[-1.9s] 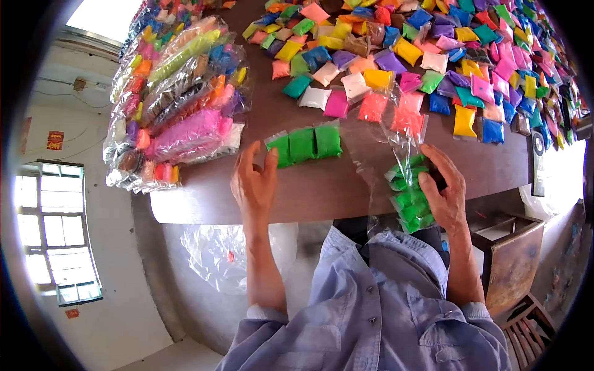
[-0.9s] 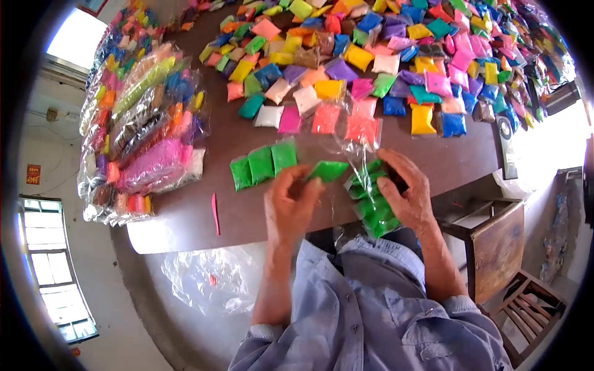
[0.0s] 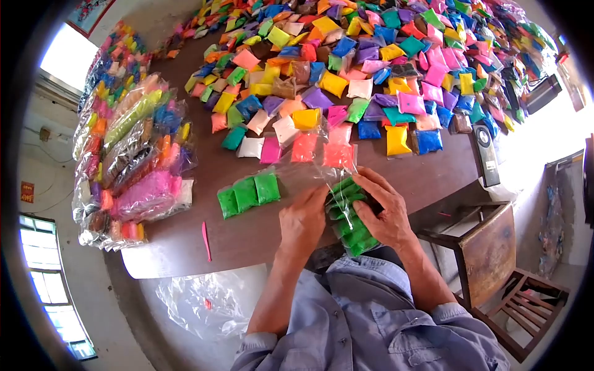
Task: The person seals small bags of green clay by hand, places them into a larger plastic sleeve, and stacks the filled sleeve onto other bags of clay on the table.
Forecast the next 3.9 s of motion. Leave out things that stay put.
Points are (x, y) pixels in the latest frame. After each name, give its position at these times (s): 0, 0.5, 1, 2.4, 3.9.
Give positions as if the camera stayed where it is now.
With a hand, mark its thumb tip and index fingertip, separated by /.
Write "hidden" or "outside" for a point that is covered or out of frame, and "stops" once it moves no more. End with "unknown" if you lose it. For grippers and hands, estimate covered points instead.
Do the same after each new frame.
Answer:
small green clay bag: (267, 187) (267, 187) (269, 188) (269, 198) (341, 181)
left hand: (319, 200)/(325, 188) (269, 199)/(261, 188) (263, 202)/(255, 180) (276, 209)/(257, 190) (318, 195)/(325, 179)

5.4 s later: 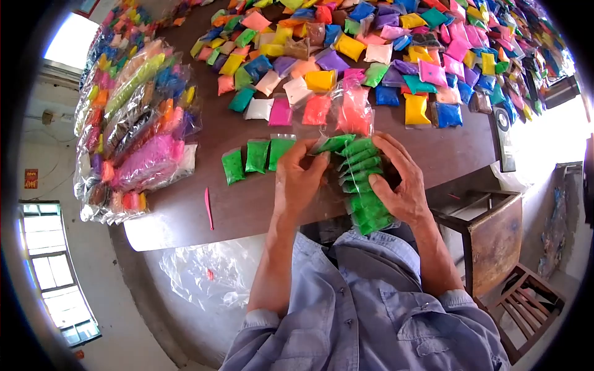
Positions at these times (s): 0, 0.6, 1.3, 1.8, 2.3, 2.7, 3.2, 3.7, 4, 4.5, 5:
small green clay bag: (333, 144) (340, 152) (349, 145) (345, 148) (347, 145) (348, 145) hidden hidden hidden hidden hidden
small green clay bag: (257, 156) (257, 156) (257, 156) (257, 156) (256, 157) (312, 140) (332, 154) (348, 144) stops
small green clay bag: (280, 151) (280, 151) (280, 151) (280, 151) (280, 151) (280, 151) (280, 151) (280, 151) (280, 151) (280, 151) (285, 173)
left hand: (326, 153)/(324, 145) (318, 166)/(322, 152) (324, 161)/(333, 142) (296, 162)/(291, 149) (252, 158)/(242, 142) (306, 148)/(296, 138) (319, 169)/(315, 154) (325, 157)/(328, 144) (328, 154)/(332, 142) (309, 153)/(310, 138) (283, 166)/(271, 153)
right hand: (376, 180)/(374, 139) (368, 177)/(365, 138) (368, 178)/(367, 136) (369, 177)/(366, 138) (370, 178)/(366, 138) (369, 178)/(368, 137) (368, 181)/(363, 140) (364, 173)/(366, 129) stops

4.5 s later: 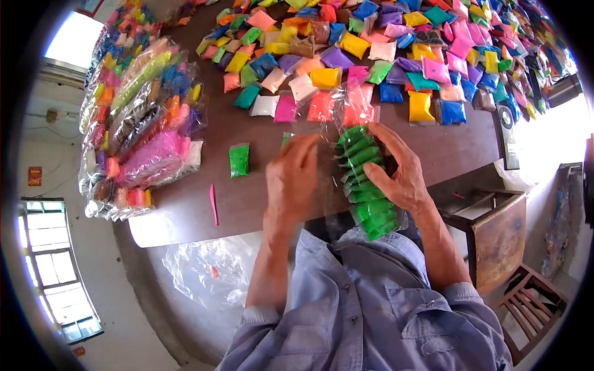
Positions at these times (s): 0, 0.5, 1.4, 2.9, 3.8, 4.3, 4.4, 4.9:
clear plastic sleeve of green clay bags: (364, 183) (364, 183) (347, 186) (339, 183) (339, 181) (340, 178) stops
small green clay bag: (239, 160) (239, 160) (239, 160) (240, 164) (307, 134) (321, 122) stops
small green clay bag: (287, 141) (290, 167) (315, 144) (303, 140) hidden hidden hidden hidden
left hand: (314, 149)/(315, 134) (288, 162)/(277, 149) (299, 162)/(299, 150) (235, 162)/(225, 154) (298, 149)/(292, 139) (305, 136)/(305, 124) (305, 135)/(306, 123) (298, 139)/(298, 123)
right hand: (371, 167)/(372, 126) (371, 167)/(372, 127) (354, 176)/(347, 133) (339, 169)/(339, 121) stops

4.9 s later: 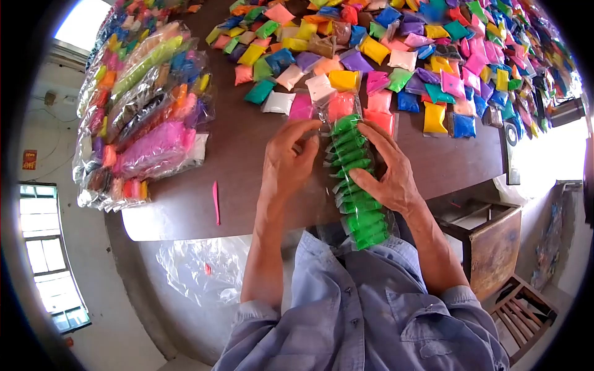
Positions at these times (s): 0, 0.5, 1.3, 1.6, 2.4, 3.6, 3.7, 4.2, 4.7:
clear plastic sleeve of green clay bags: (354, 181) (344, 188) (286, 182) (279, 183) (266, 193) (293, 175) (294, 173) (309, 173) (313, 174)
left hand: (315, 141)/(316, 124) (363, 243)/(318, 208) (268, 229)/(237, 196) (258, 220)/(240, 188) (277, 217)/(245, 192) (300, 192)/(263, 160) (306, 175)/(277, 146) (305, 148)/(299, 138) (331, 142)/(330, 130)
right hand: (355, 174)/(362, 125) (347, 172)/(359, 132) (358, 180)/(361, 155) (332, 167)/(326, 140) (271, 203)/(251, 171) (358, 149)/(350, 130) (359, 148)/(352, 129) (363, 144)/(355, 129) (364, 141)/(357, 128)

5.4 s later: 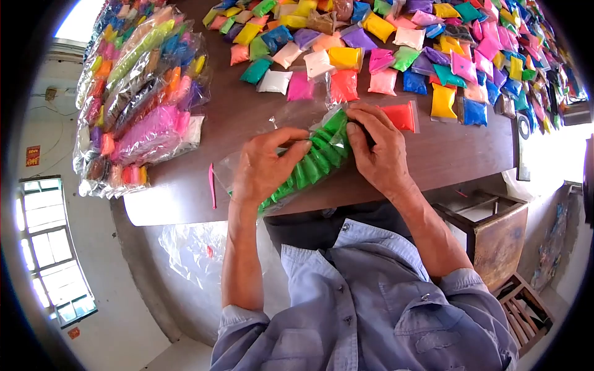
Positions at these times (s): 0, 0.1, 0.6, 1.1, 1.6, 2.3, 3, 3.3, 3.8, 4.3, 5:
clear plastic sleeve of green clay bags: (299, 167) (299, 166) (297, 170) (289, 174) (284, 182) (279, 177) (277, 181) (280, 177) (285, 175) stops
left hand: (307, 146)/(302, 135) (305, 146)/(301, 133) (265, 173)/(260, 163) (230, 196)/(228, 186) (237, 201)/(231, 191) (276, 209)/(242, 175) (280, 201)/(249, 168) (285, 206)/(258, 173) (300, 197)/(277, 159) (302, 191)/(282, 167) (284, 169)/(279, 167)
right hand: (355, 126)/(353, 112) (353, 126)/(352, 111) (350, 126)/(350, 113) (354, 126)/(353, 110) (335, 152)/(335, 124) (304, 188)/(265, 157) (297, 191)/(259, 157) (313, 178)/(286, 144) (308, 170)/(288, 152) (298, 167)/(297, 160) (316, 137)/(309, 122)

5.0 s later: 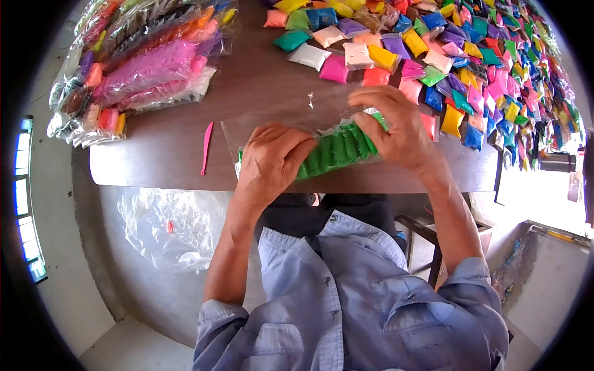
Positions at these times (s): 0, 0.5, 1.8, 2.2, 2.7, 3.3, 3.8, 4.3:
clear plastic sleeve of green clay bags: (317, 148) (324, 148) (305, 157) (298, 159) (299, 159) (297, 160) stops
left hand: (311, 143)/(305, 139) (328, 144)/(325, 133) (252, 151)/(250, 148) (224, 165)/(223, 155) (244, 189)/(236, 172) (264, 202)/(240, 154) (281, 173)/(268, 150) (252, 130)/(250, 117)
right hand: (357, 118)/(356, 102) (357, 133)/(355, 126) (336, 133)/(339, 133) (335, 134)/(338, 132) (333, 134)/(339, 133) (333, 134)/(339, 132) (332, 135)/(337, 132) (336, 136)/(330, 91)

